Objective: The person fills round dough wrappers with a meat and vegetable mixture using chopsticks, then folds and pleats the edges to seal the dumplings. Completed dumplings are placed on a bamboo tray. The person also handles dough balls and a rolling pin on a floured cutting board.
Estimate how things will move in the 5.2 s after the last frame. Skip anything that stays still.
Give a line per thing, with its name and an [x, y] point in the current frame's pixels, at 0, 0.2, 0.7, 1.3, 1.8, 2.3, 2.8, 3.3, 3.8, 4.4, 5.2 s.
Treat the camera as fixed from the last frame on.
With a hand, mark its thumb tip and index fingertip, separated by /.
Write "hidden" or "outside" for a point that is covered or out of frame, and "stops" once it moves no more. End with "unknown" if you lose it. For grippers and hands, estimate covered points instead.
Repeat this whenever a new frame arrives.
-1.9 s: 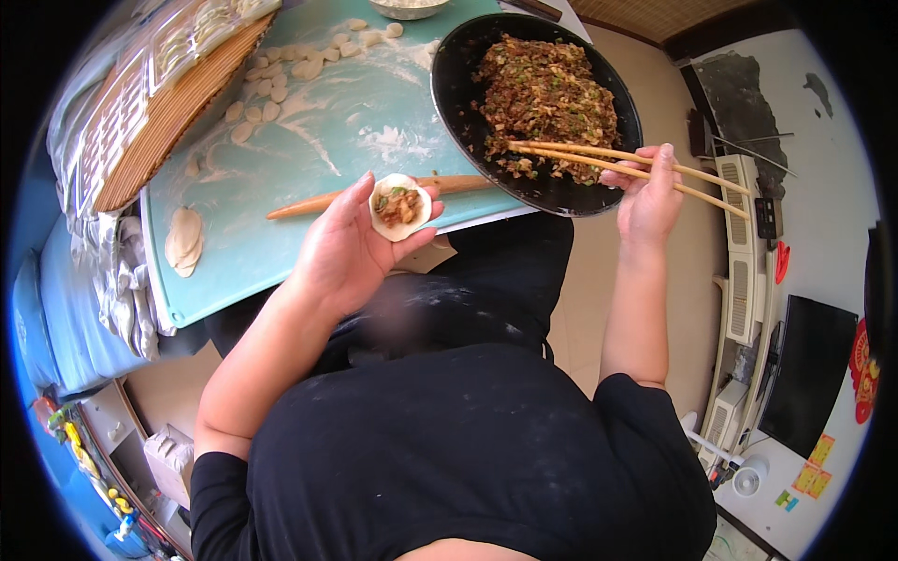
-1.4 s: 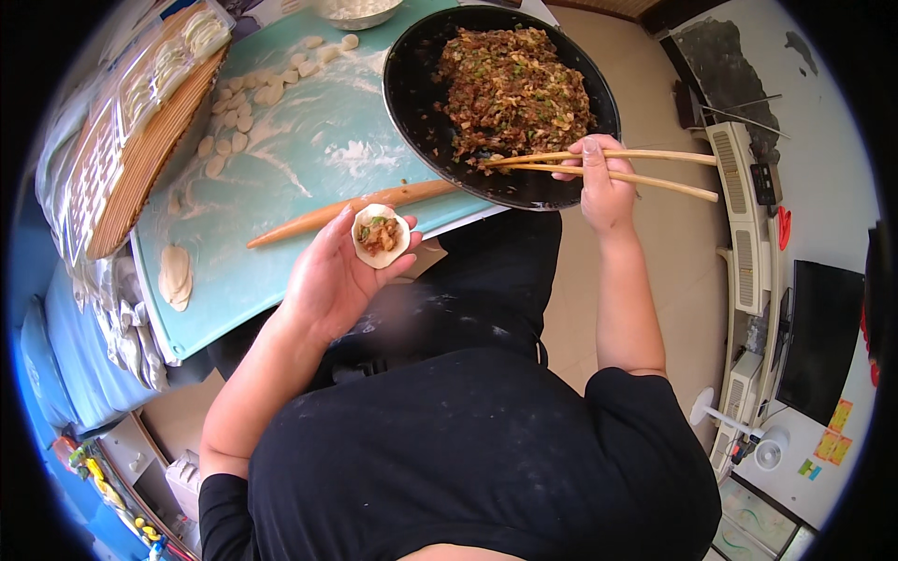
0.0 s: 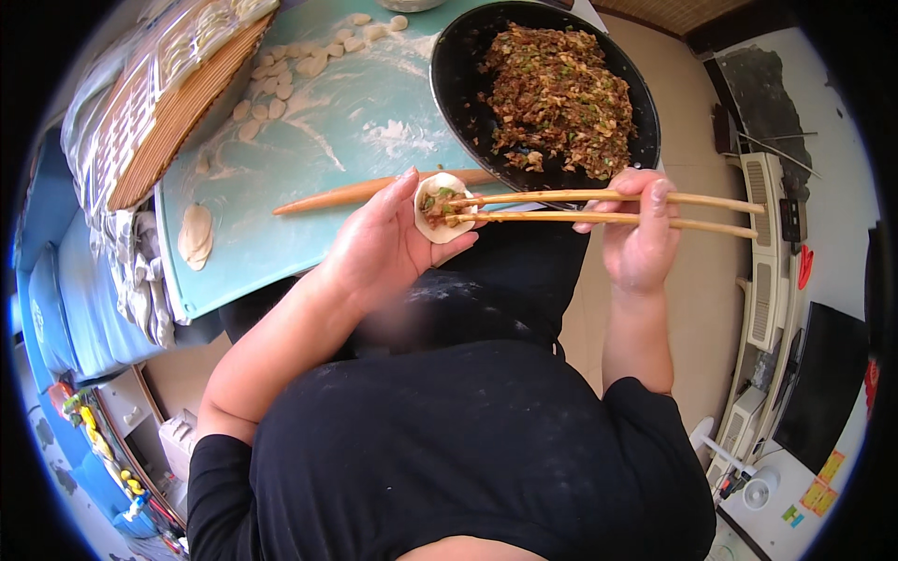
pair of wooden chopsticks: [606, 208] [602, 206] [581, 193] [574, 192] [572, 189] [569, 183] [606, 158] [627, 209] [610, 218] stops
round dumpling wrapper: [443, 208] [432, 211] [424, 225] [416, 227] [410, 222] [413, 228] [397, 223] [383, 212] [395, 219] [381, 248] [375, 268]
left hand: [408, 167]/[462, 179] [389, 166]/[456, 180] [371, 171]/[455, 189] [368, 176]/[443, 197] [364, 179]/[432, 192] [366, 180]/[439, 198] [357, 183]/[419, 192] [357, 194]/[393, 189] [370, 200]/[413, 194] [368, 227]/[405, 216] [405, 303]/[406, 228]
right hand: [667, 185]/[631, 188] [679, 192]/[638, 191] [659, 156]/[620, 170] [639, 149]/[599, 166] [635, 151]/[593, 166] [625, 137]/[588, 157] [677, 149]/[640, 150] [633, 190]/[629, 199] [516, 254]/[523, 251] [415, 277]/[402, 270] [401, 270]/[399, 262]

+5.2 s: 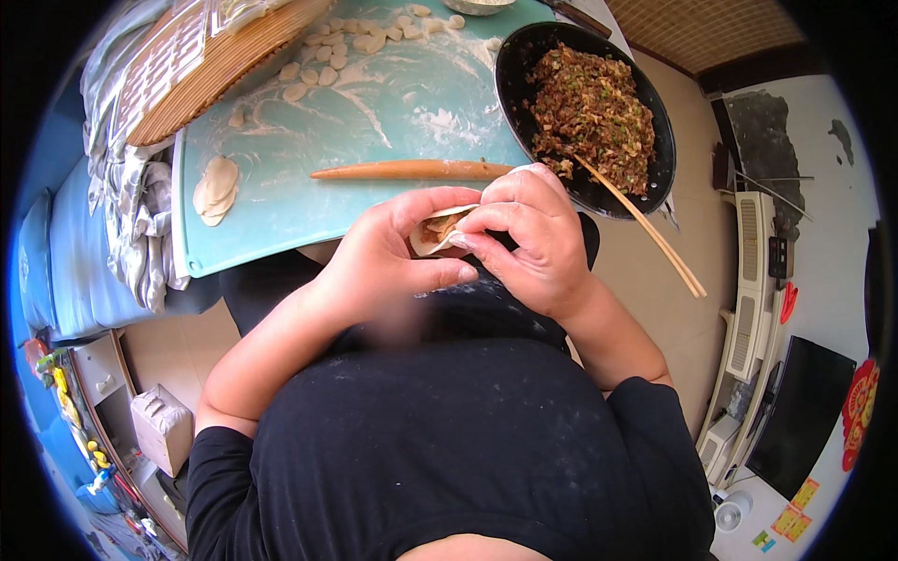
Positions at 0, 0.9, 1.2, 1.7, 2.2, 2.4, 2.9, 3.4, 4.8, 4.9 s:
round dumpling wrapper: [445, 230] [444, 249] [446, 241] [445, 216] [442, 215] [436, 207] [434, 211] [433, 214] [432, 226] [433, 226]
left hand: [471, 267]/[476, 200] [459, 272]/[476, 173] [458, 267]/[463, 204] [448, 244]/[447, 178] [443, 244]/[448, 179] [436, 235]/[441, 174] [440, 233]/[440, 179] [446, 234]/[444, 180] [442, 245]/[445, 195] [442, 244]/[445, 195]
right hand: [468, 236]/[477, 225] [475, 251]/[471, 236] [478, 238]/[472, 224] [484, 231]/[477, 201] [480, 220]/[480, 206] [477, 223]/[478, 201] [470, 213]/[478, 200] [465, 215]/[466, 195] [457, 241]/[449, 212] [457, 239]/[451, 214]

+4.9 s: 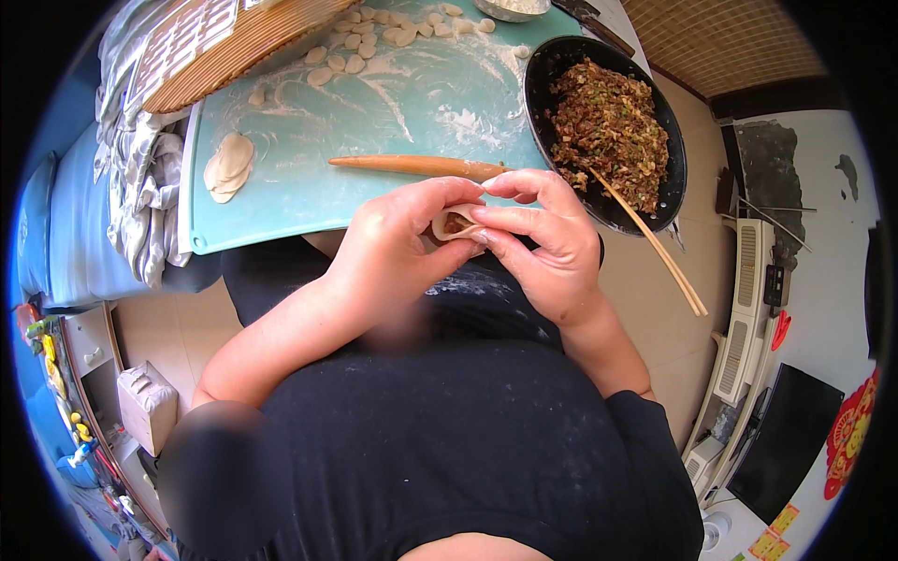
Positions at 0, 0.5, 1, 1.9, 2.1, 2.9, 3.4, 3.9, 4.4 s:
round dumpling wrapper: [457, 223] [486, 189] [482, 194] [478, 209] [482, 208] [481, 211] [480, 216] [479, 216] [486, 209]
left hand: [464, 242]/[472, 194] [464, 219]/[455, 194] [459, 213]/[458, 192] [455, 209]/[461, 191] [463, 223]/[467, 196] [466, 218]/[474, 195] [459, 213]/[466, 198] [461, 220]/[466, 208] [457, 230]/[455, 199]
right hand: [480, 238]/[479, 213] [502, 204]/[508, 193] [483, 217]/[493, 202] [485, 225]/[496, 213] [486, 220]/[497, 209] [486, 224]/[498, 213] [490, 231]/[502, 211] [486, 230]/[494, 217] [502, 228]/[515, 217]

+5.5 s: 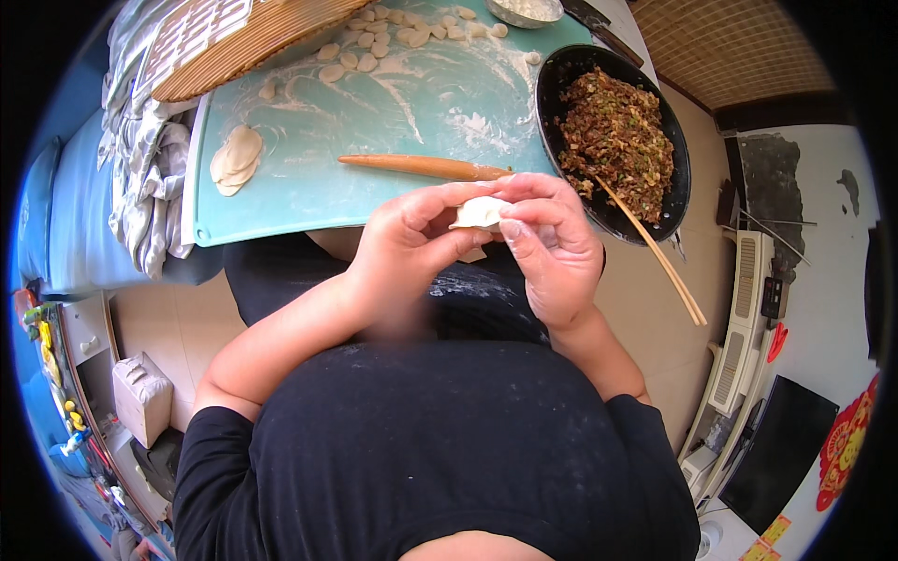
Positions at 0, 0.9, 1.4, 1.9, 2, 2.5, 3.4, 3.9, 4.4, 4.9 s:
round dumpling wrapper: [480, 215] [461, 202] [451, 210] [431, 205] [425, 187] [409, 88] hidden hidden hidden hidden
round dumpling wrapper: [240, 151] [240, 151] [240, 151] [240, 151] [240, 151] [240, 151] [240, 151] [235, 162] [261, 135] [424, 168]
left hand: [481, 234]/[484, 185] [453, 214]/[459, 167] [439, 209]/[447, 180] [417, 195]/[429, 175] [409, 183]/[420, 163] [343, 152]/[346, 139] [344, 161]/[339, 151] [345, 155]/[342, 144] [339, 152]/[339, 140] [406, 142]/[434, 154]
right hand: [513, 218]/[516, 215] [480, 220]/[493, 225] [467, 212]/[479, 217] [450, 189]/[457, 200] [444, 172]/[444, 169] [398, 88]/[400, 73] outside [241, 152]/[225, 147] [276, 128]/[271, 120] [432, 148]/[430, 132]

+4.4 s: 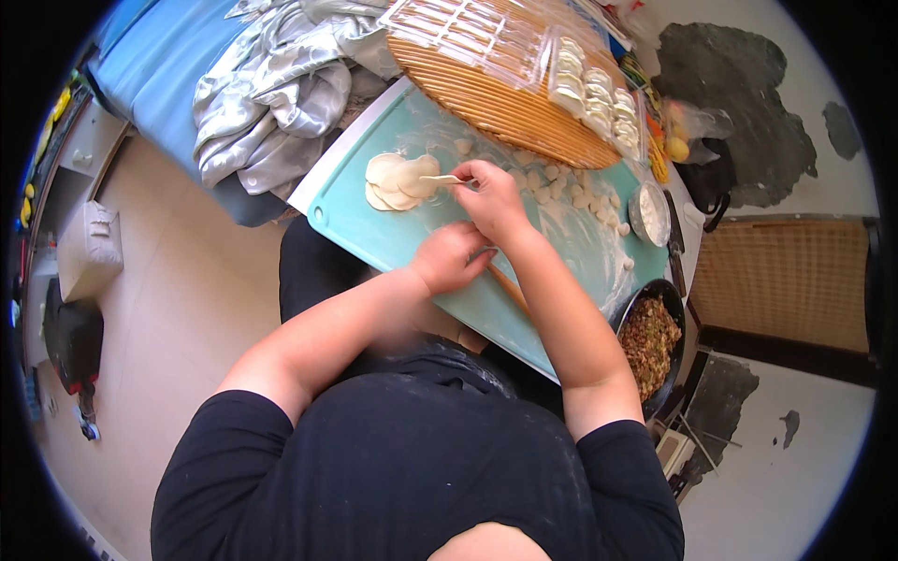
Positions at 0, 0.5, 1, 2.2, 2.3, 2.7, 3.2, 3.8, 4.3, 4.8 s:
pair of wooden chopsticks: [626, 432] [626, 432] [626, 432] [656, 402] [654, 394] [649, 403] [652, 427] [652, 418] [645, 424] [637, 415]
round dumpling wrapper: [438, 178] [544, 318] [579, 332] [556, 336] [558, 339] [563, 350] [561, 353] [559, 358] [571, 376] [577, 372]
left hand: [487, 252]/[494, 243] [550, 297]/[553, 311] [585, 324]/[583, 323] [564, 315]/[568, 326] [567, 317]/[570, 327] [574, 329]/[573, 340] [572, 333]/[571, 344] [571, 339]/[570, 348] [586, 358]/[582, 366] [591, 358]/[587, 364]
right hand: [456, 187]/[457, 175] [560, 311]/[564, 299] [604, 447]/[602, 451] [666, 392]/[658, 392] [662, 382]/[651, 381] [649, 392]/[644, 386] [653, 416]/[646, 411] [659, 414]/[648, 404] [655, 418]/[643, 411] [654, 416]/[641, 407]

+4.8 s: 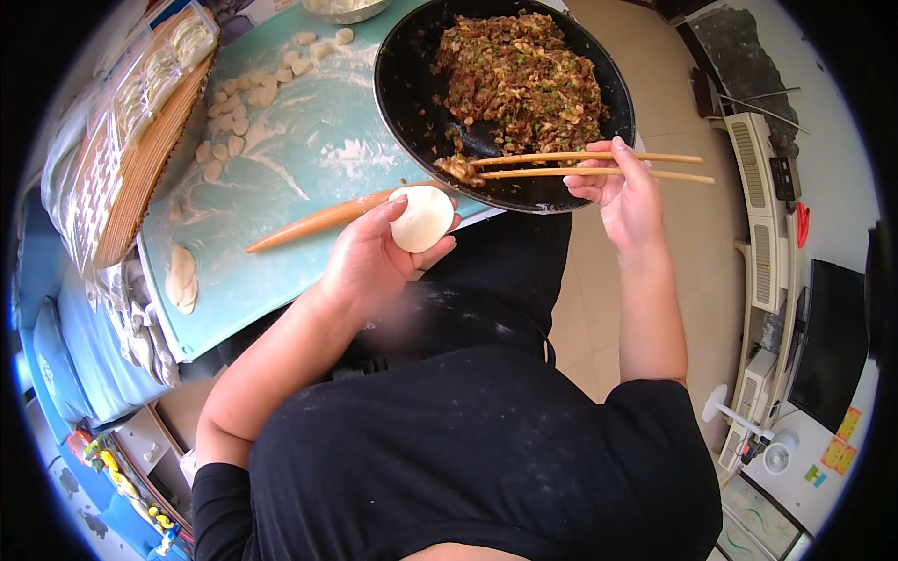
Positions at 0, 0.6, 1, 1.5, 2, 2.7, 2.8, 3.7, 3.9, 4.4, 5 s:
pair of wooden chopsticks: [592, 164] [577, 145] [621, 152] [566, 132] [610, 177] [540, 276] [546, 267] [606, 179] [586, 181] [595, 208] [541, 295]
round dumpling wrapper: [421, 217] [413, 173] [396, 165] [380, 211] [424, 216] [388, 202] [387, 202] [399, 212] [413, 219] [444, 212] [429, 205]
left hand: [400, 194]/[433, 190] [386, 145]/[425, 143] [360, 143]/[401, 136] [336, 186]/[394, 175] [398, 189]/[435, 188] [344, 187]/[391, 170] [346, 187]/[392, 170] [361, 190]/[406, 182] [376, 194]/[418, 189] [414, 186]/[450, 180] [394, 185]/[438, 177]
right hand: [622, 141]/[591, 147] [635, 133]/[605, 136] [654, 137]/[623, 134] [546, 115]/[532, 119] [607, 150]/[579, 155] [567, 301]/[552, 275] [580, 292]/[558, 265] [615, 161]/[596, 155] [590, 165]/[571, 164] [622, 196]/[592, 194] [548, 321]/[542, 299]

